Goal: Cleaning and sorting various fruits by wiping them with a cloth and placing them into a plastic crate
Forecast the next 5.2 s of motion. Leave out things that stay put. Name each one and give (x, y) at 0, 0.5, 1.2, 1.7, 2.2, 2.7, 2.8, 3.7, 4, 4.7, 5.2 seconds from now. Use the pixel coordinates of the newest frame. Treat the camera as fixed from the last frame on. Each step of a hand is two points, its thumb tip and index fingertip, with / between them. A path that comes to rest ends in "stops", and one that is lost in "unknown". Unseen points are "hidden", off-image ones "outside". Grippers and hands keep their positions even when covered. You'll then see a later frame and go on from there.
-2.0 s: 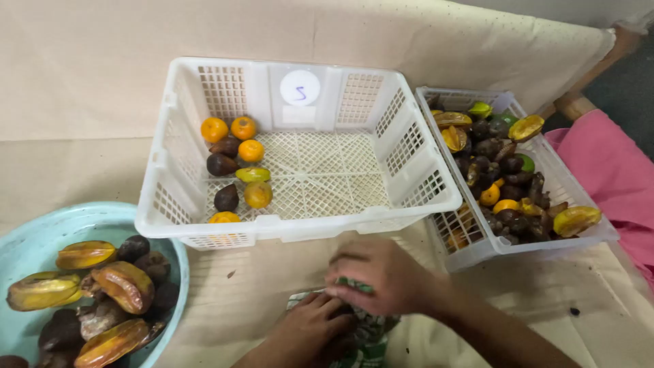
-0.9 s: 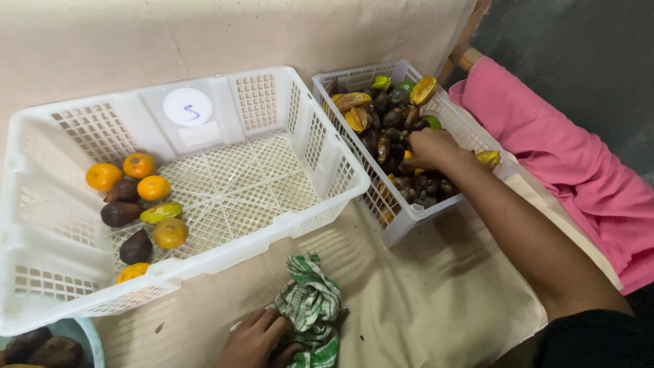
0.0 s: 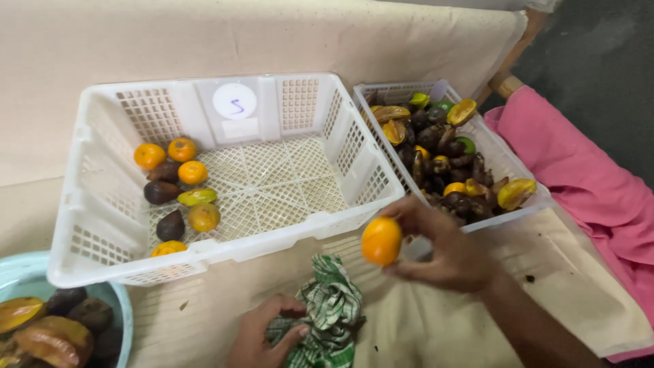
small orange: (381, 241) (282, 290) (296, 292) (290, 294) (287, 297) (292, 296) (290, 296) (293, 297) (294, 299) (288, 292) (287, 296)
green and white checked cloth: (325, 314) (307, 324) (307, 324) (307, 324) (307, 324) (323, 325) (322, 325) (319, 330) (309, 340) (305, 335) (303, 336)
left hand: (306, 326)/(302, 311) (279, 308)/(272, 280) (294, 319)/(279, 279) (294, 314)/(279, 281) (295, 316)/(278, 283) (297, 315)/(282, 283) (297, 316)/(282, 283) (299, 316)/(283, 285) (301, 319)/(284, 283) (290, 308)/(273, 288) (289, 310)/(282, 290)
right hand: (385, 270)/(383, 221) (302, 311)/(295, 264) (299, 312)/(297, 280) unknown

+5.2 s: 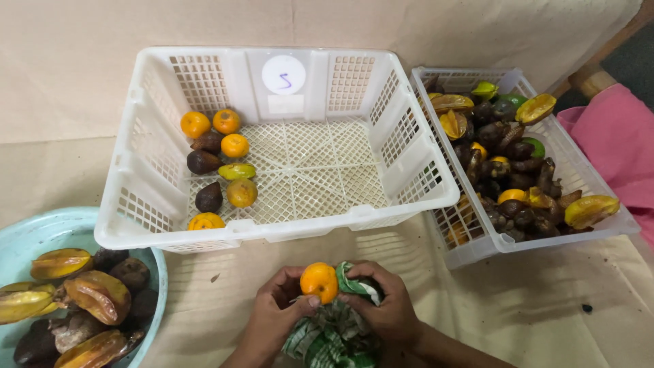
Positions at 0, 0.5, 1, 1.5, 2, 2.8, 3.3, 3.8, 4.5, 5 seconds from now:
small orange: (319, 283) (320, 284) (320, 284) (317, 284) (330, 293) (333, 296) (334, 298) (337, 301) (323, 285) (324, 288)
green and white checked cloth: (332, 327) (328, 333) (329, 334) (326, 333) (336, 334) (343, 336) (348, 330) (349, 330) (344, 324) (336, 333)
left hand: (319, 298)/(313, 277) (322, 299)/(313, 276) (323, 300)/(317, 271) (320, 296)/(315, 271) (338, 316)/(327, 273) (340, 324)/(331, 277) (340, 321)/(333, 279) (342, 325)/(337, 286) (318, 300)/(317, 266) (326, 306)/(318, 274)
right hand: (342, 295)/(350, 277) (340, 330)/(330, 299) (338, 314)/(332, 295) (336, 310)/(331, 293) (343, 302)/(346, 292) (353, 307)/(350, 298) (349, 288)/(349, 286) (353, 279)/(351, 280) (354, 278)/(356, 274) (352, 324)/(338, 299)

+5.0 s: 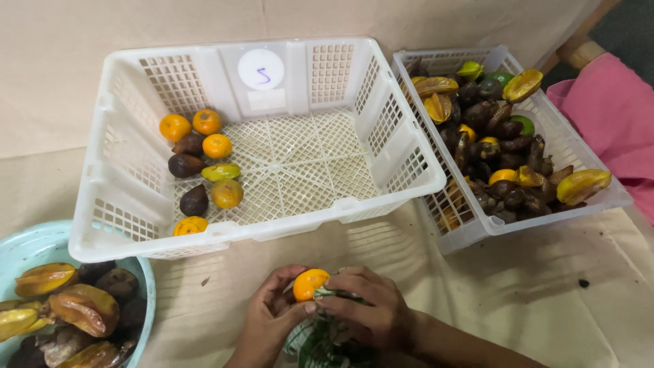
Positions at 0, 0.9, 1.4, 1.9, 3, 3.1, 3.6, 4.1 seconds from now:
small orange: (312, 286) (318, 295) (319, 298) (320, 297) (326, 300) (320, 292) (315, 286) (312, 277)
green and white checked cloth: (320, 333) (330, 334) (331, 334) (337, 332) (338, 339) (331, 337) (328, 338) (333, 317)
left hand: (315, 304)/(305, 272) (322, 315)/(312, 282) (323, 318)/(313, 283) (322, 313)/(312, 281) (333, 320)/(321, 277) (327, 314)/(317, 274) (323, 308)/(310, 268) (317, 296)/(305, 258)
right hand: (334, 324)/(321, 299) (336, 306)/(330, 298) (341, 299)/(337, 293) (341, 278)/(337, 277) (343, 291)/(341, 288) (340, 309)/(334, 301) (334, 301)/(332, 295) (335, 292)/(335, 281)

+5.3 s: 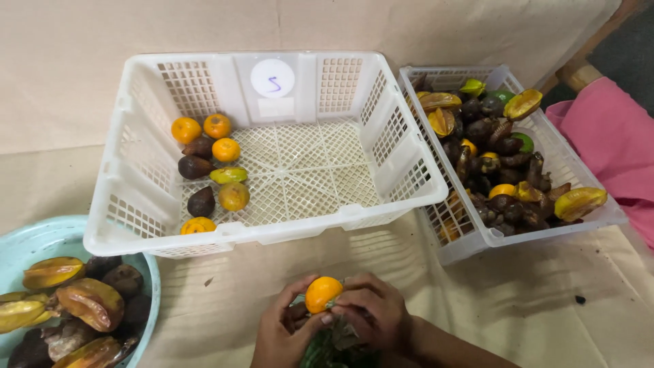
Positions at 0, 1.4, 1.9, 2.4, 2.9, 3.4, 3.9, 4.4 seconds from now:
green and white checked cloth: (335, 340) (341, 331) (349, 330) (338, 339) (331, 343) (333, 341) (337, 344) (338, 338)
left hand: (330, 314)/(316, 276) (320, 307)/(325, 288) (321, 316)/(328, 297) (331, 315)/(321, 281) stops
right hand: (339, 308)/(339, 300) (339, 282)/(341, 285) (340, 277)/(342, 282) (337, 290)/(341, 290) (333, 309)/(337, 301) (337, 304)/(329, 291) (342, 291)/(333, 286) (338, 282)/(334, 283)

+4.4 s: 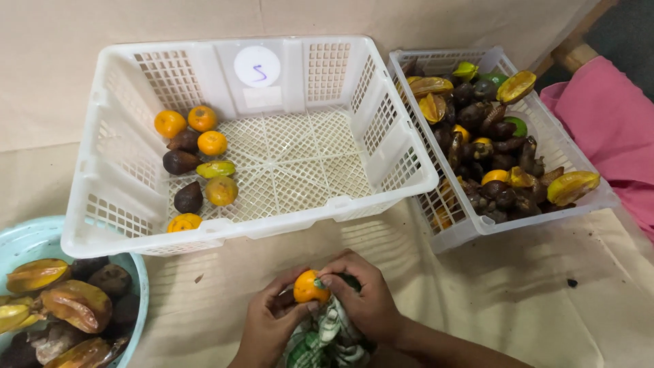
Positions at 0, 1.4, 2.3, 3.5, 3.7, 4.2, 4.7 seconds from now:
small orange: (311, 288) (316, 301) (315, 303) (300, 292) (300, 296) (299, 294) (305, 293)
green and white checked cloth: (327, 333) (323, 346) (324, 346) (322, 340) (323, 338) (320, 341) (329, 334)
left hand: (317, 309)/(308, 274) (316, 311)/(318, 287) (321, 322)/(317, 285) (308, 310)/(291, 290) (314, 318)/(292, 287) (315, 314)/(294, 282) (311, 308)/(288, 251)
right hand: (327, 277)/(323, 277) (340, 319)/(325, 309) (333, 296)/(327, 287) (327, 320)/(318, 313) (329, 299)/(324, 289) (329, 307)/(322, 299) (331, 283)/(320, 274)

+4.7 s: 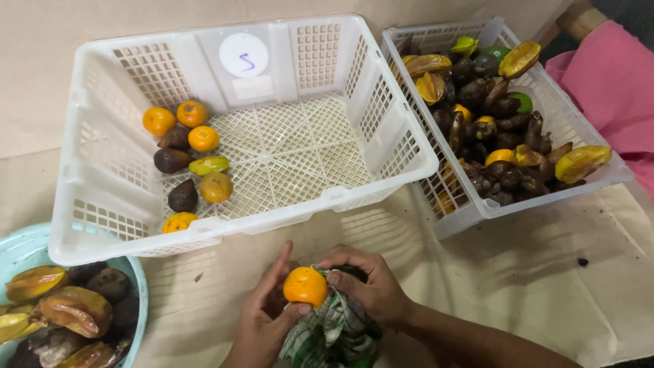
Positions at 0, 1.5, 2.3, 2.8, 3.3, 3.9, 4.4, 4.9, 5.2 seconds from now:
small orange: (305, 287) (300, 287) (295, 285) (308, 289) (214, 168) (208, 216) stops
green and white checked cloth: (329, 328) (324, 331) (331, 326) (309, 344) (337, 322) (330, 324) (330, 326) stops
left hand: (311, 303)/(285, 245) (300, 300)/(307, 257) (295, 294)/(302, 255) (266, 287)/(290, 250) (340, 349)/(340, 309) stops
right hand: (329, 276)/(318, 267) (334, 299)/(324, 291) (335, 266)/(326, 258) (301, 331)/(301, 274) (214, 190)/(198, 164) (220, 212)/(194, 216) (235, 213)/(211, 217) (209, 217)/(212, 203) (236, 205)/(211, 205)

